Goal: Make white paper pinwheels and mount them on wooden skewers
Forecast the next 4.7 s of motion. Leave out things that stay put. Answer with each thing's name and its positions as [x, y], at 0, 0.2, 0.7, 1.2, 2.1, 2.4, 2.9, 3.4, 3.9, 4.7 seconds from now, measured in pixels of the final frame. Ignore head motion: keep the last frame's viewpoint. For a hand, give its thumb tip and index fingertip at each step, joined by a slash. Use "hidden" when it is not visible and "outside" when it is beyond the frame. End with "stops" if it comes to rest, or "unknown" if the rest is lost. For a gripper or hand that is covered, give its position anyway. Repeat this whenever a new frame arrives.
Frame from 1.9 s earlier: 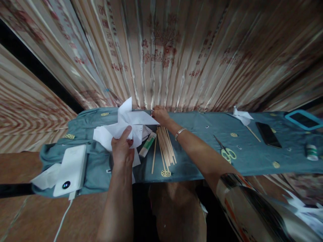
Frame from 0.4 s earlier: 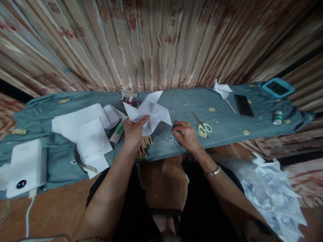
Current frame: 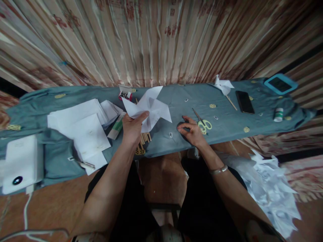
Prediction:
white paper pinwheel: [148, 112] [151, 112] [156, 114] [170, 119] [185, 125] [185, 125] [185, 126] [186, 125] [190, 130] [190, 130]
left hand: [150, 113]/[145, 111] [152, 113]/[147, 111] [157, 115]/[152, 114] [172, 120]/[166, 118] [189, 127]/[182, 123] [189, 128]/[183, 120] [192, 130]/[184, 120] [190, 128]/[183, 123] [195, 133]/[187, 129] [194, 132]/[185, 130]
right hand: [179, 129]/[177, 129] [181, 130]/[179, 129] [179, 130]/[176, 131] [189, 130]/[188, 131] [191, 129]/[189, 131] [191, 130]/[189, 131] [190, 131]/[189, 131] [193, 130]/[196, 124] [194, 135]/[192, 130] [192, 134]/[190, 129]

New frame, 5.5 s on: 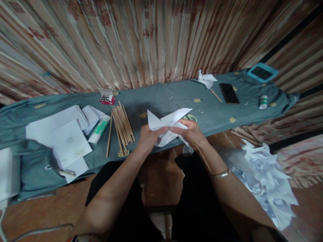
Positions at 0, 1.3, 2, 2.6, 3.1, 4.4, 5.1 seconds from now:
white paper pinwheel: [169, 126] [168, 127] [158, 128] [162, 120] [179, 122] [181, 133] [187, 133]
left hand: [171, 128]/[165, 128] [171, 129]/[166, 126] [160, 130]/[157, 128] [129, 116]/[133, 115] [127, 120]/[127, 112] [174, 132]/[171, 130] unknown
right hand: [170, 130]/[169, 125] [170, 131]/[170, 127] [158, 131]/[158, 127] [163, 122]/[163, 117] [182, 123]/[179, 119] [191, 132]/[185, 121] [190, 131]/[184, 123]

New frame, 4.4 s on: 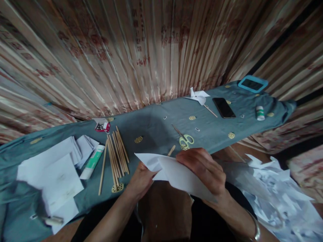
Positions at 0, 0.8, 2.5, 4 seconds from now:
white paper pinwheel: [174, 174] [179, 178] [175, 157] [193, 166]
wooden skewer: [169, 155] hidden hidden [164, 168]
right hand: [185, 169]/[176, 161] [183, 173]/[175, 166] [179, 157]/[179, 159] [181, 153]/[186, 161]

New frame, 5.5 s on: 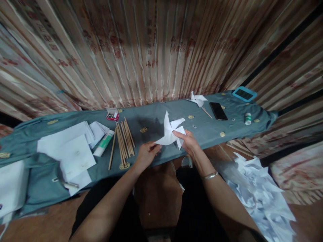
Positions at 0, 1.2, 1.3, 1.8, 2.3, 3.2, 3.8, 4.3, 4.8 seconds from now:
white paper pinwheel: [172, 132] [175, 132] [174, 133] [170, 133] [167, 133] [167, 130] [168, 126] [167, 124] [164, 122]
wooden skewer: [156, 147] [164, 147] [163, 147] [161, 146] [155, 146] [157, 145] stops
left hand: [161, 146]/[163, 147] [162, 150]/[164, 149] [161, 151]/[163, 149] [159, 151]/[160, 151] [153, 149]/[155, 150] [156, 148]/[158, 149] [159, 146]/[159, 146] [160, 145]/[160, 143] [159, 144]/[158, 141]
right hand: [173, 132]/[173, 130] [174, 134]/[176, 131] [173, 134]/[175, 132] [168, 134]/[171, 133] [166, 135]/[167, 133] [167, 130]/[168, 129] [174, 128]/[175, 129] [170, 130]/[171, 130] [179, 124]/[178, 132]

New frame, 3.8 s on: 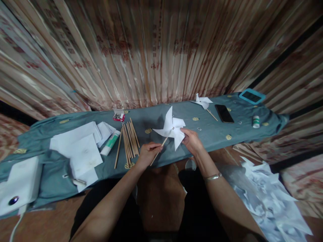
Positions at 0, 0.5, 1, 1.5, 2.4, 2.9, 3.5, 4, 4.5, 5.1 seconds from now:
white paper pinwheel: [173, 128] [172, 125] [169, 123] [173, 125] [171, 124] [167, 122] [172, 125] [169, 123] [168, 122] [163, 119]
small metal thumbtack: [173, 128] [172, 125] [169, 123] [173, 125] [171, 124] [167, 122] [172, 125] [169, 123] [168, 122] [163, 119]
left hand: [163, 147]/[164, 147] [165, 145]/[164, 144] [164, 144]/[162, 142] [168, 146]/[166, 144] [167, 146]/[167, 143] [165, 145]/[164, 141] [167, 148]/[166, 145] [166, 146]/[165, 143] [165, 146]/[165, 143] [162, 142]/[161, 139]
right hand: [179, 129]/[180, 130] [175, 131]/[176, 131] [184, 126]/[183, 133] [181, 127]/[182, 130] [175, 132]/[177, 132] [174, 132]/[173, 136] [182, 128]/[184, 129] [178, 131]/[179, 132] [171, 135]/[173, 138] [182, 128]/[178, 139]

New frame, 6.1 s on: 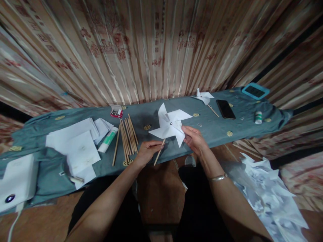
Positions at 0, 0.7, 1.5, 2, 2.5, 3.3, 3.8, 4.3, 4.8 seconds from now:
white paper pinwheel: [171, 124] [169, 121] [168, 121] [173, 124] [171, 123] [169, 120] [169, 118] [160, 107] [177, 88]
wooden skewer: [163, 145] [161, 144] [160, 144] [163, 146] [163, 145] [161, 143] [163, 140] [162, 131] [180, 112]
small metal thumbtack: [171, 124] [169, 121] [168, 121] [173, 124] [171, 123] [169, 120] [169, 118] [160, 107] [177, 88]
left hand: [164, 146]/[165, 143] [164, 144]/[164, 141] [164, 145]/[162, 141] [165, 147]/[164, 143] [165, 146]/[165, 143] [164, 144]/[164, 141] [165, 143]/[165, 140] [165, 131]/[163, 130] [163, 133]/[163, 130]
right hand: [182, 127]/[181, 129] [173, 130]/[173, 131] [191, 122]/[190, 126] [185, 126]/[185, 126] [182, 126]/[184, 128] [171, 134]/[173, 136] [168, 134]/[169, 137] [161, 143]/[163, 144] [180, 124]/[180, 126]

